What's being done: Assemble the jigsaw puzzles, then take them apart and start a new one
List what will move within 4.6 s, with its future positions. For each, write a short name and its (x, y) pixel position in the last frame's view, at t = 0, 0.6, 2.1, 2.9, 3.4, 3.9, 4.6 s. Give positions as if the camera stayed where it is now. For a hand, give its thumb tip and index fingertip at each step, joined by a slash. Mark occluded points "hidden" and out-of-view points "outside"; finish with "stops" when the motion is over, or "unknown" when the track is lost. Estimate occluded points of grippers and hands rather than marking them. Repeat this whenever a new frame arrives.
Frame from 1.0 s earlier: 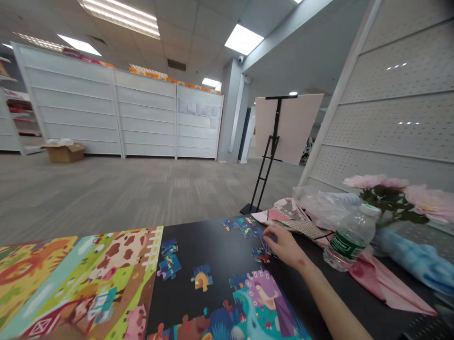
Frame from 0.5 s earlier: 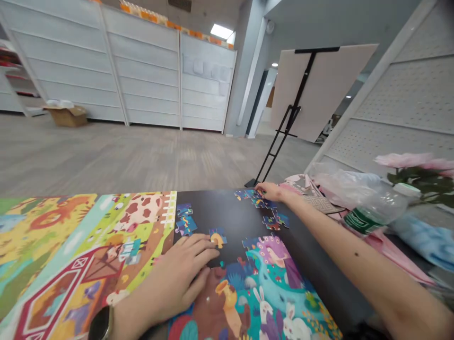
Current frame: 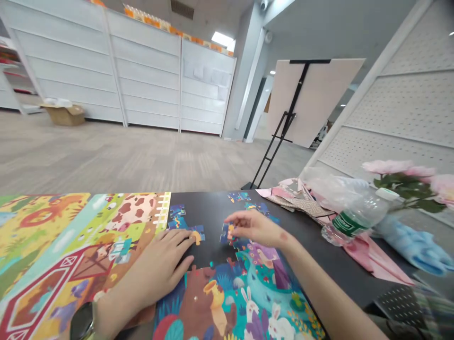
blue puzzle piece with orange pattern: (228, 233) (228, 254) (227, 247) stops
blue puzzle piece with teal patch: hidden hidden (272, 220) (235, 222) stops
left hand: (192, 257)/(199, 243) (199, 278)/(207, 255) (237, 314)/(241, 265) (187, 253)/(199, 243) (195, 248)/(199, 245) (195, 248)/(195, 253) (175, 235)/(178, 229)
right hand: (232, 229)/(226, 222) (228, 253)/(222, 249) (275, 230)/(271, 218) (241, 217)/(241, 218) (257, 208)/(253, 209) (255, 213)/(252, 205) (253, 208)/(253, 203)

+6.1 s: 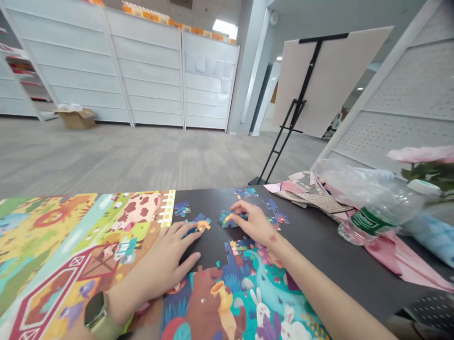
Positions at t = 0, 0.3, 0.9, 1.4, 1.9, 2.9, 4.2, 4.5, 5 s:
blue puzzle piece with yellow moon: (202, 224) (203, 223) (211, 228) (208, 226) stops
dark blue puzzle piece with brown edge: hidden hidden hidden (248, 204) (251, 205) (195, 253) (219, 239) (198, 256) (197, 243)
left hand: (195, 249)/(203, 232) (195, 249)/(201, 234) (195, 246)/(209, 229) (193, 277)/(200, 259) (190, 304)/(191, 270) (193, 269)/(194, 254) (182, 243)/(189, 234) (168, 224)/(172, 218) (196, 248)/(198, 235)
right hand: (233, 215)/(232, 211) (240, 218)/(238, 216) (272, 200)/(262, 191) (249, 207)/(245, 204) (249, 210)/(245, 204) (201, 256)/(195, 251) (221, 236)/(222, 230) (201, 254)/(196, 252) (205, 243)/(197, 227)

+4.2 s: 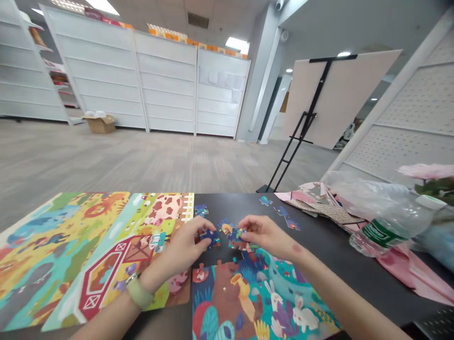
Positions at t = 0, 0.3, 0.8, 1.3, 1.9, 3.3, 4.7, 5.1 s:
dark blue puzzle piece with brown edge: (238, 238) (217, 252) (221, 237) (233, 247) (236, 244) (248, 252) stops
left hand: (206, 239)/(212, 232) (194, 222)/(197, 217) (219, 244)/(220, 233) (219, 265)/(230, 258) (219, 265)/(226, 255) (216, 260)/(225, 253) (197, 223)/(205, 216) (202, 217)/(209, 207)
right hand: (240, 235)/(240, 231) (220, 251)/(216, 249) (227, 240)/(219, 226) (237, 248)/(237, 246) (238, 244)/(232, 241) (248, 228)/(239, 230) (250, 223)/(238, 223) (267, 223)/(250, 211)

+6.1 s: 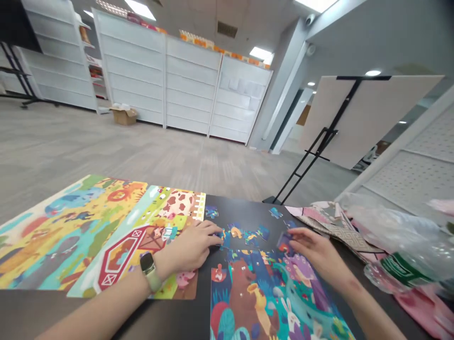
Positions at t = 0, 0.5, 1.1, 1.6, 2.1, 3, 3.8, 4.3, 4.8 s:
blue puzzle piece with teal and pink figure: (221, 236) (214, 225) stops
dark blue and purple puzzle piece: (284, 243) (217, 256) (223, 258) (220, 261) stops
dark blue corner puzzle piece: (290, 224) (290, 224) (290, 224) (290, 224) (290, 224) (288, 221) (227, 241) (222, 239) (222, 242)
left hand: (208, 244)/(226, 242) (203, 241)/(218, 235) (217, 269)/(224, 250) (216, 272)/(222, 256) (216, 265)/(221, 255) (215, 263)/(224, 258) (214, 269)/(228, 249) (215, 264)/(223, 247) (215, 251)/(216, 246)
right hand: (288, 243)/(286, 236) (222, 253)/(218, 247) (232, 254)/(221, 252) (234, 243)/(225, 245) (268, 228)/(257, 212) (285, 219)/(288, 216) (232, 236)/(232, 231) (255, 218)/(253, 217) (363, 251)/(356, 249)

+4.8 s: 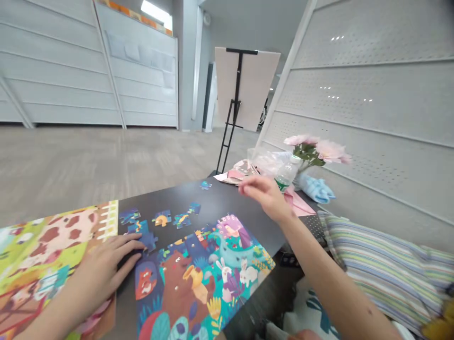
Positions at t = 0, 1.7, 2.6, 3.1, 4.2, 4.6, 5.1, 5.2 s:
dark blue puzzle piece with green specks: (130, 217) (130, 217) (130, 217) (130, 217) (133, 209) (136, 209) (157, 236) (159, 236)
blue puzzle piece with teal and pink figure: (138, 229) (138, 229) (147, 218) (151, 215) (174, 203) stops
left hand: (140, 255)/(145, 248) (135, 254)/(145, 244) (134, 260)/(143, 250) (135, 259)/(145, 245) (131, 213)/(135, 202) (131, 212)/(138, 203) (151, 232)/(158, 224) (150, 232)/(157, 224)

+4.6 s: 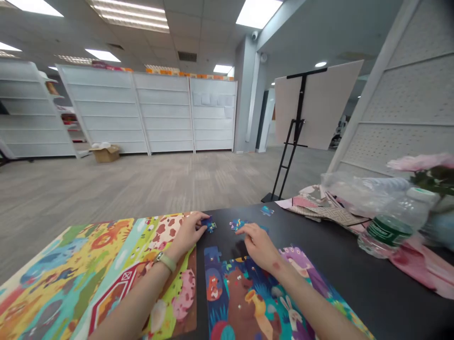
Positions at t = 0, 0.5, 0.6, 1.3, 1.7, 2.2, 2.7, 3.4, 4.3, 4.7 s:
dark blue puzzle piece with green specks: (209, 225) (227, 256) (227, 257) (227, 260) stops
left hand: (205, 227)/(210, 219) (220, 250)/(226, 244) (219, 250)/(225, 244) (221, 252)/(226, 246) (213, 238)/(221, 239) (217, 244)/(223, 242) (217, 248)/(226, 253) (221, 253)/(226, 252) stops
right hand: (249, 239)/(236, 238) (236, 247)/(226, 240) (235, 250)/(224, 241) (233, 256)/(225, 245) (259, 230)/(249, 222) (258, 234)/(253, 229) (258, 233)/(253, 227) (264, 231)/(256, 229) (253, 242)/(256, 234) (257, 242)/(250, 232)

